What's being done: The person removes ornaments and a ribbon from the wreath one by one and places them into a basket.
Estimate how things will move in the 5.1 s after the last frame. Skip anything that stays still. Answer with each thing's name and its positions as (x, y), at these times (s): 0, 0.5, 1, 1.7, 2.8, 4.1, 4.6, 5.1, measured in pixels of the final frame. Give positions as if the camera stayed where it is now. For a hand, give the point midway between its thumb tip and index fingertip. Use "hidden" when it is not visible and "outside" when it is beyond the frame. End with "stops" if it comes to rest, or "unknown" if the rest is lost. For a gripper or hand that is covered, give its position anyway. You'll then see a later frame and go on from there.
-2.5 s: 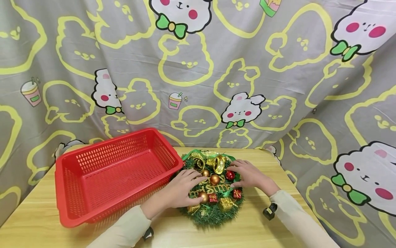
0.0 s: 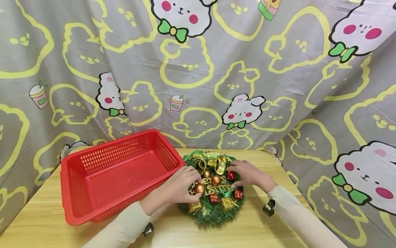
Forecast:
gold bauble: (200, 189) (195, 185) (191, 181) (181, 162) (152, 141) (146, 150) (144, 153) (143, 156)
left hand: (200, 191) (195, 187) (191, 182) (181, 163) (151, 143) (144, 151) (143, 154) (142, 157)

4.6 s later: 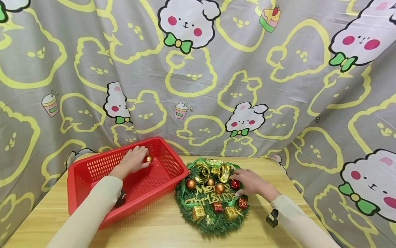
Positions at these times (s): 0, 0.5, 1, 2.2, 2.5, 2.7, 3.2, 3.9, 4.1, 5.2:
left hand: (148, 161) (146, 164) (146, 165) (153, 151) (163, 146) (170, 147) (191, 151) (220, 179) (223, 182) (222, 189)

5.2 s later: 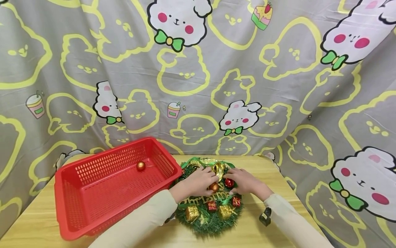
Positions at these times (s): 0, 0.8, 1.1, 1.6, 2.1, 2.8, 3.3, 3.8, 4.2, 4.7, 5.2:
copper-gold bauble: (214, 187) (214, 186) (213, 185) (208, 180) (199, 176) (186, 168) (177, 164) (175, 163) (173, 161) (160, 148) (146, 147)
left hand: (216, 189) (216, 189) (215, 187) (209, 182) (200, 179) (186, 170) (177, 166) (175, 165) (173, 163) (159, 151) (144, 151)

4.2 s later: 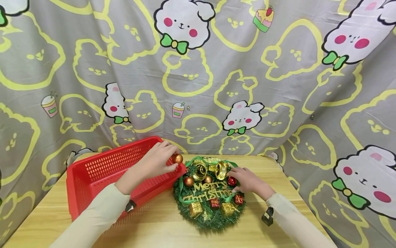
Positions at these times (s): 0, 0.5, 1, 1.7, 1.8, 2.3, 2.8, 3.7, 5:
copper-gold bauble: (178, 158) (165, 146) (152, 146) (139, 155) (139, 156) (134, 161) (134, 165) (134, 167) (130, 170)
left hand: (178, 160) (164, 148) (150, 149) (138, 157) (137, 158) (133, 163) (134, 166) (133, 168) (145, 153)

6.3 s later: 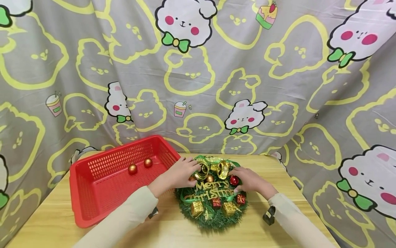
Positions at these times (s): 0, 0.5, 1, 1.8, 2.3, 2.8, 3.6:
copper-orange bauble: (192, 178) (192, 178) (192, 181) (191, 181) (194, 180) (196, 178) (190, 170)
left hand: (198, 177) (196, 182) (194, 183) (193, 184) (195, 184) (198, 181) (192, 173)

